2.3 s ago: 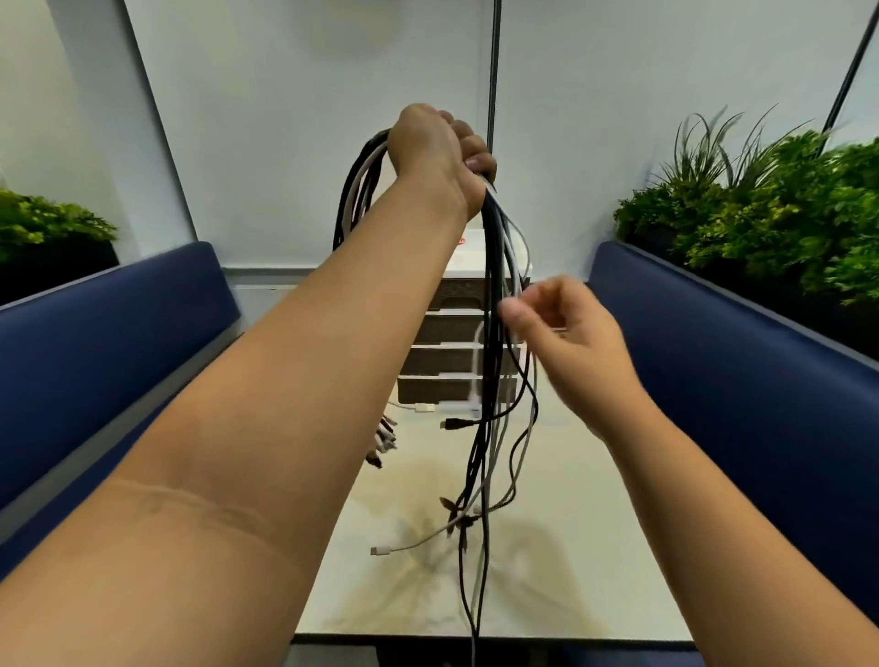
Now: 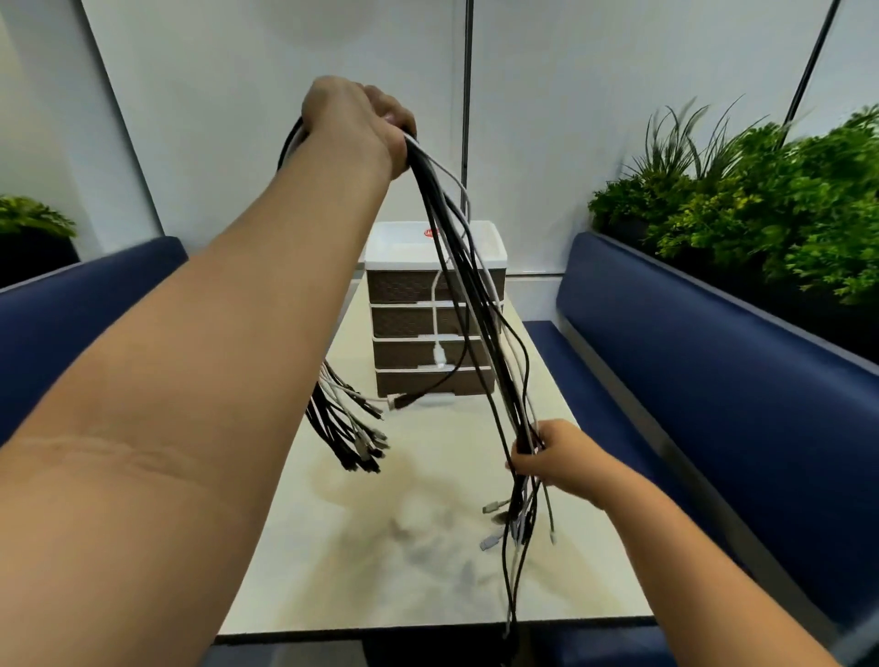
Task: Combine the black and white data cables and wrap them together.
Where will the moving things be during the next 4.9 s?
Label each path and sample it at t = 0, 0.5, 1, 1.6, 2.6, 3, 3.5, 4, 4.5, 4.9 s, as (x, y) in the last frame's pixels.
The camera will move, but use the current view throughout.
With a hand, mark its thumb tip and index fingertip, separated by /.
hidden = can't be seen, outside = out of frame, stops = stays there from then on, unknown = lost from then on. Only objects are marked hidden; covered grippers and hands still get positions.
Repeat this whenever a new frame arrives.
bundle of black and white data cables: (446, 234) (433, 228) (431, 207) (425, 230) (424, 246) (424, 265) (416, 271) (444, 283) (516, 472) (538, 444)
right hand: (513, 465)/(519, 463) (559, 438)/(563, 437) (573, 400)/(570, 412) (604, 383)/(589, 411) (608, 436)/(604, 453) (591, 479)/(600, 495) (557, 541)/(554, 530) (558, 321)/(512, 359) (512, 251)/(508, 334) (489, 380)/(480, 409)

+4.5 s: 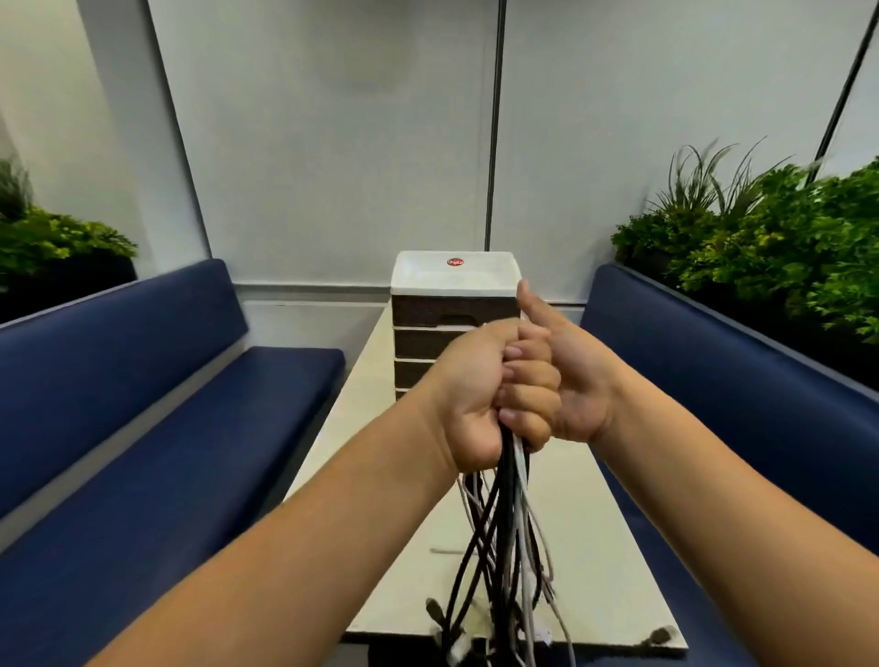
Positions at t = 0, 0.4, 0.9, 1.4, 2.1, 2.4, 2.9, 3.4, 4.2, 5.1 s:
bundle of black and white data cables: (508, 474) (531, 453) (523, 468) (533, 445) (565, 354) (558, 366) (527, 414) (534, 457) (430, 438) (448, 497)
left hand: (552, 337)/(507, 361) (601, 520)/(574, 542) (661, 536)/(633, 568) (539, 464)/(549, 373) (511, 442)/(475, 468) (477, 485)/(446, 501) (443, 396)/(426, 426) (545, 360)/(526, 380) (359, 296)/(337, 326) (501, 460)/(480, 485)
right hand: (513, 283)/(504, 353) (488, 394)/(482, 420) (498, 437)/(514, 438) (512, 433)/(513, 439) (623, 328)/(624, 339) (643, 331)/(636, 345) (598, 473)/(605, 480) (538, 437)/(534, 379) (476, 590)/(491, 605) (468, 550)/(503, 549)

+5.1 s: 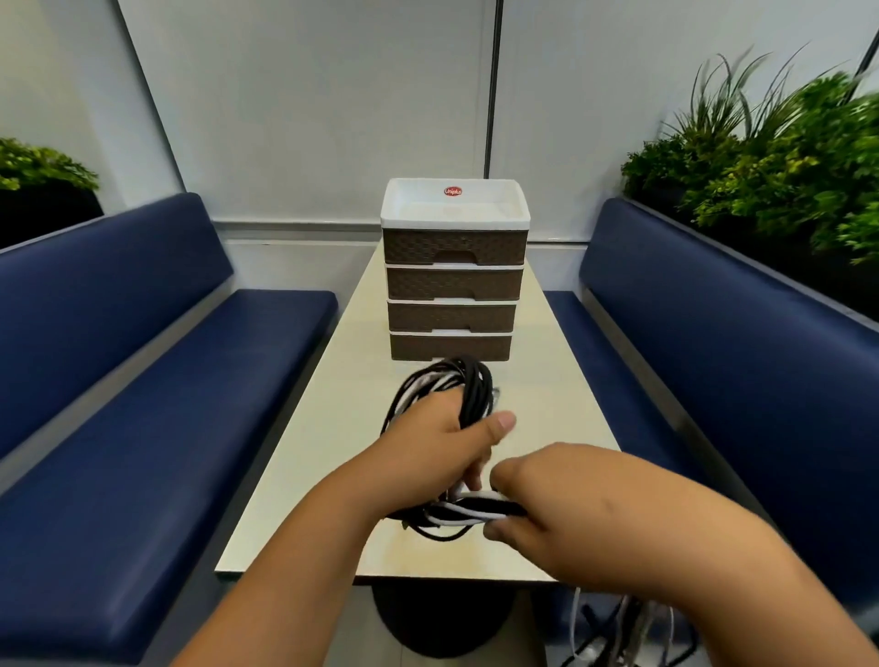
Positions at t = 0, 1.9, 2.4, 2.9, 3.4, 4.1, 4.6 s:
bundle of black and white data cables: (450, 454) (487, 414) (488, 399) (481, 374) (429, 340) (417, 333) (431, 322)
left hand: (511, 412)/(486, 439) (492, 346)/(483, 353) (482, 374)/(492, 371) (478, 308)/(434, 321) (392, 260)/(370, 283) (399, 266)/(389, 303) (419, 245)/(373, 266)
right hand: (474, 513)/(514, 513) (492, 379)/(485, 373) (499, 355)/(505, 352) (524, 381)/(493, 384) (477, 492)/(487, 513) (461, 462)/(491, 467) (480, 532)/(470, 449)

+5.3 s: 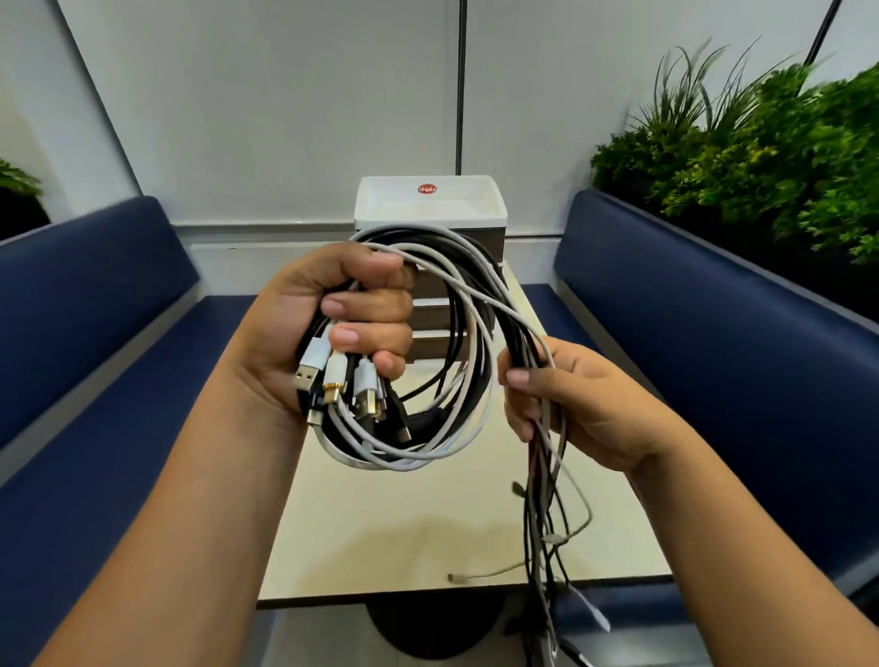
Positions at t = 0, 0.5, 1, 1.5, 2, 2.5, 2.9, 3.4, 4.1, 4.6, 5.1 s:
bundle of black and white data cables: (426, 351) (415, 338) (402, 403) (419, 414) (456, 453) (460, 445) (434, 423) (437, 421) (462, 388) (448, 331) (430, 289)
left hand: (417, 278)/(369, 287) (391, 266)/(350, 283) (365, 330)/(364, 341) (415, 323)/(415, 334) (483, 328)/(504, 381) (495, 443)/(498, 416) (454, 384)/(458, 395) (426, 379)/(461, 350) (471, 346)/(484, 327) (428, 304)/(425, 299) (400, 265)/(384, 272)
right hand: (507, 380)/(508, 386) (473, 458)/(503, 490) (459, 505)/(460, 497) (450, 470)/(448, 451) (453, 455)/(474, 371) (474, 406)/(484, 359) (466, 411)/(469, 308) (471, 382)/(445, 357) (478, 338)/(464, 310) (524, 417)/(503, 375) (519, 422)/(507, 419)

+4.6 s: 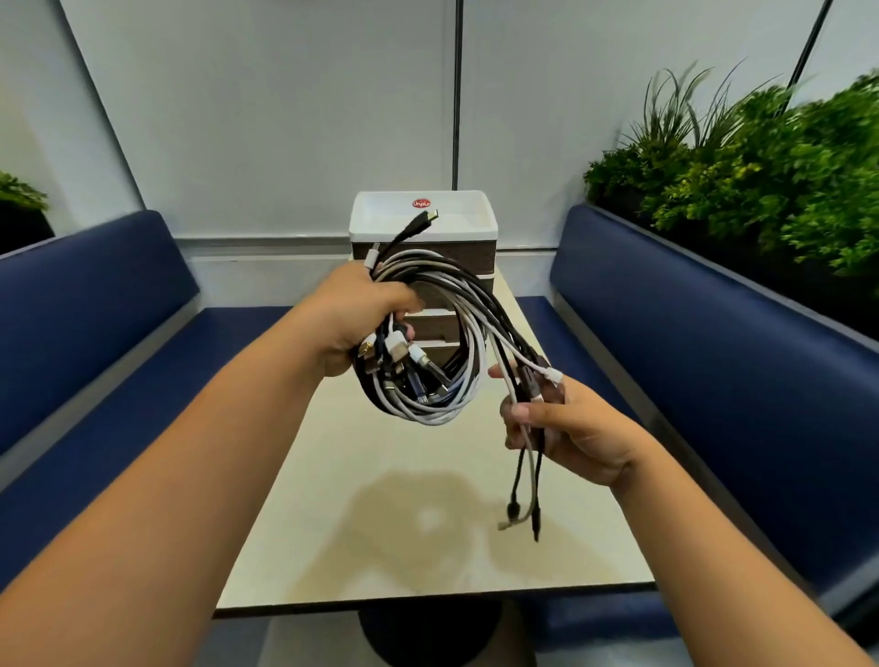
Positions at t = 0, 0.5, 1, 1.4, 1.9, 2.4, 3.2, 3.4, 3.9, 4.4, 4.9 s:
bundle of black and white data cables: (433, 337) (416, 297) (437, 346) (464, 385) (471, 410) (430, 411) (433, 429) (415, 426) (404, 428) (413, 447) (460, 443)
left hand: (414, 311)/(410, 306) (387, 274)/(370, 280) (423, 306)/(412, 303) (478, 330)/(480, 323) (475, 369)/(483, 371) (411, 377)/(412, 378) (427, 397)/(425, 392) (403, 393)/(400, 397) (384, 389)/(383, 397) (422, 394)/(407, 400) (469, 392)/(448, 396)
right hand: (505, 420)/(487, 380) (502, 425)/(491, 423) (548, 370)/(550, 379) (523, 344)/(503, 332) (536, 367)/(489, 359) (464, 396)/(443, 403) (431, 410)/(422, 414) (439, 411)/(423, 431) (432, 438)/(452, 466) (562, 382)/(567, 390) (501, 400)/(497, 392)

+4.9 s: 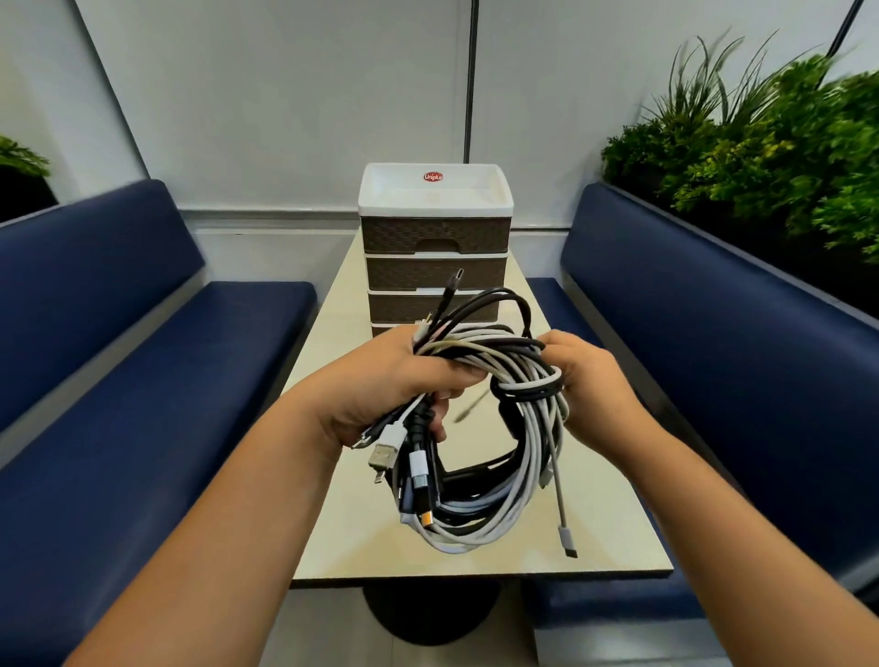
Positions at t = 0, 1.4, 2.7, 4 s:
bundle of black and white data cables: (474, 429) (468, 399) (456, 413) (430, 387)
left hand: (486, 377)/(465, 381) (451, 347)/(447, 362) (443, 368)/(436, 375) (399, 341)/(395, 347)
right hand: (516, 385)/(512, 377) (505, 386)/(468, 380) (478, 400)/(455, 407) (484, 433)/(499, 447)

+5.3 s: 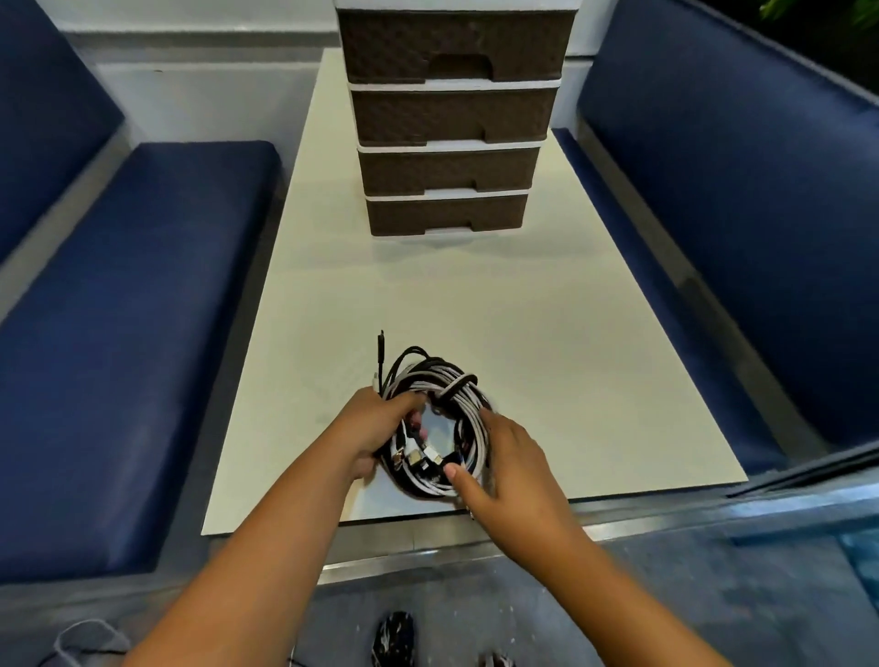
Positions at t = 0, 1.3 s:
left hand: (422, 405)/(421, 420) (374, 372)/(380, 364)
right hand: (447, 461)/(473, 403) (411, 358)/(390, 360)

